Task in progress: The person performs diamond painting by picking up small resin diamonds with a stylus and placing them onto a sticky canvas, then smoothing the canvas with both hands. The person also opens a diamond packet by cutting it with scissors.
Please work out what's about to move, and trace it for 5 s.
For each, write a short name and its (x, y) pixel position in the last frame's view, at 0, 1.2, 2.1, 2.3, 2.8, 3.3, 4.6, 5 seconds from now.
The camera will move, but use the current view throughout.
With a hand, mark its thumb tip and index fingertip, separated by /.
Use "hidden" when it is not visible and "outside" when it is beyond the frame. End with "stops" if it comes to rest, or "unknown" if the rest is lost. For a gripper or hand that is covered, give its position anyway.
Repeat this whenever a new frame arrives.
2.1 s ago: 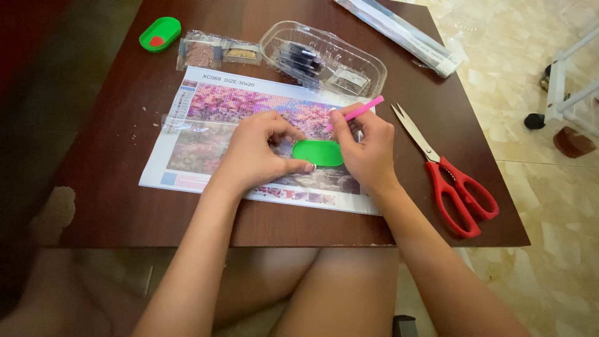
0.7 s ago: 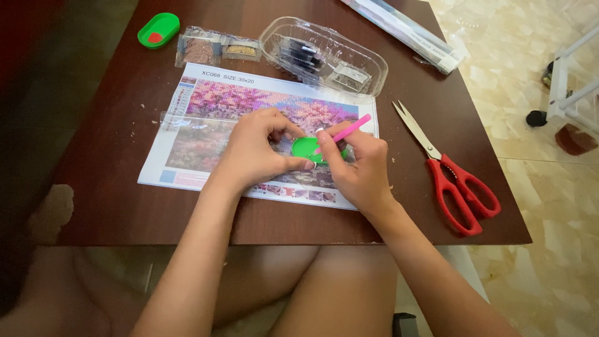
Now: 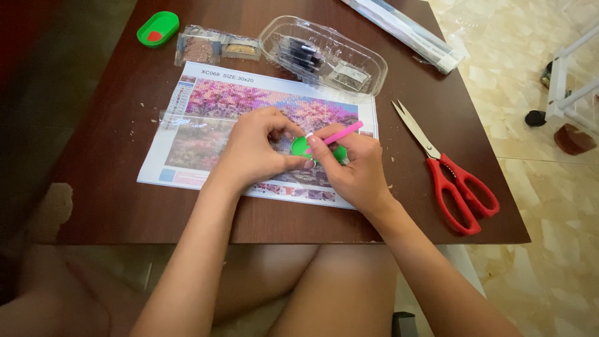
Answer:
pink stylus pen: (334, 138) (352, 145) (377, 153) (380, 149) (356, 148) (368, 130) (365, 110) (360, 111)
green oval diamond tray: (318, 149) (319, 150) (334, 151) (338, 146) (319, 151) stops
right hand: (311, 137)/(308, 146) (322, 149)/(324, 135) (339, 170)/(351, 137) (340, 165)/(357, 136) (322, 166)/(335, 132) (342, 124)/(339, 139) (341, 107)/(340, 122) (337, 108)/(337, 123)

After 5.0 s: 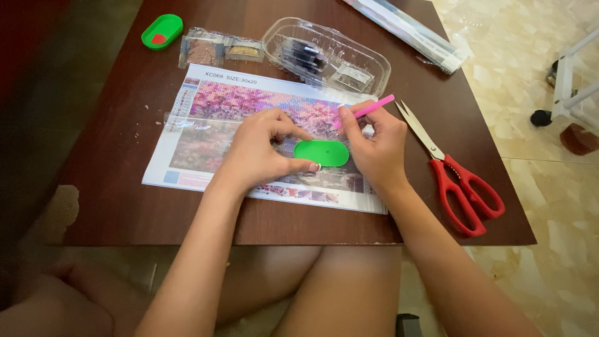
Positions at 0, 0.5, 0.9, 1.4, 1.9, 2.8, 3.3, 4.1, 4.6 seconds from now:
pink stylus pen: (363, 111) (368, 111) (351, 134) (346, 150) (336, 149) (337, 145) (344, 142) (344, 145) (340, 147)
right hand: (340, 109)/(340, 124) (345, 105)/(344, 119) (338, 124)/(328, 124) (327, 136)/(325, 135) (315, 149)/(317, 136) (322, 146)/(318, 133) (321, 143)/(327, 129) (323, 140)/(326, 132) (320, 145)/(321, 134)

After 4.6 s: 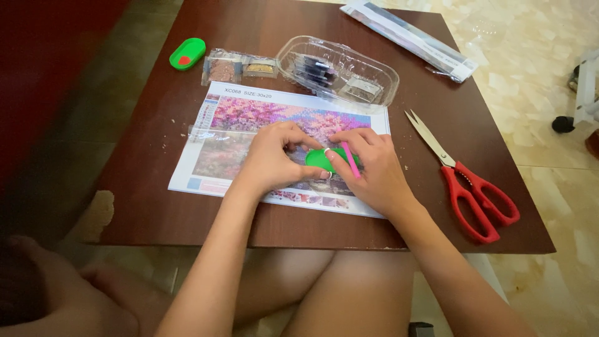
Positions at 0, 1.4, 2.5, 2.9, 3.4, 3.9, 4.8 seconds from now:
pink stylus pen: (349, 155) (350, 156) (346, 151) (352, 150) (362, 145) (352, 155) (347, 156)
right hand: (330, 154)/(331, 143) (333, 154)/(333, 142) (327, 159)/(330, 136) (331, 151)/(335, 133) (345, 144)/(350, 135) (333, 153)/(334, 142) (327, 158)/(329, 141)

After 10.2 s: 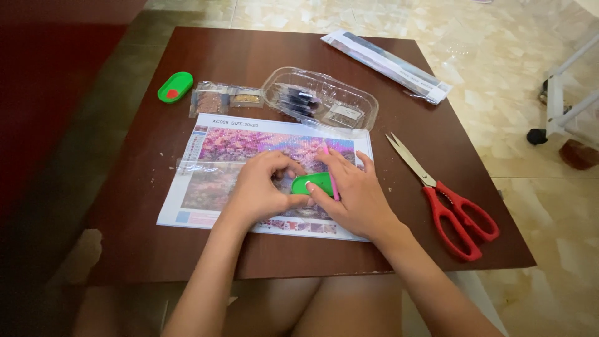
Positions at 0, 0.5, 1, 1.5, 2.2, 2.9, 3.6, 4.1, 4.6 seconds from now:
pink stylus pen: (330, 173) (335, 173) (330, 175) (332, 174) (332, 173) (332, 177) (331, 176) (331, 174) (340, 166)

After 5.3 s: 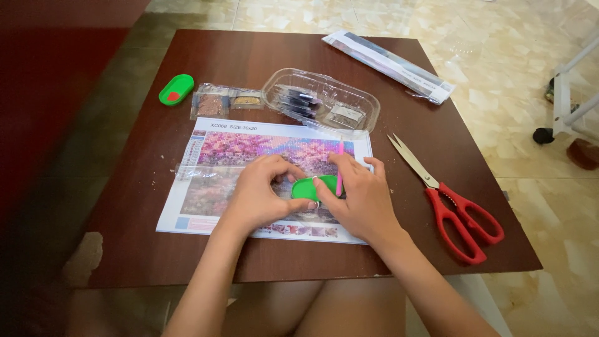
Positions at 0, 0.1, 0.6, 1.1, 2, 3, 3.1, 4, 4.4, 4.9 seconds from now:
pink stylus pen: (341, 168) (336, 169) (327, 171) (329, 171) (332, 169) (346, 165) (345, 165) (369, 158) (413, 162) (370, 158)
right hand: (316, 181)/(329, 162) (313, 187)/(325, 162) (307, 196)/(317, 166) (309, 193)/(318, 164) (311, 186)/(323, 165) (320, 174)/(338, 163) (320, 175)/(336, 165) (361, 159)/(355, 142) (394, 153)/(393, 152) (346, 154)/(343, 152)

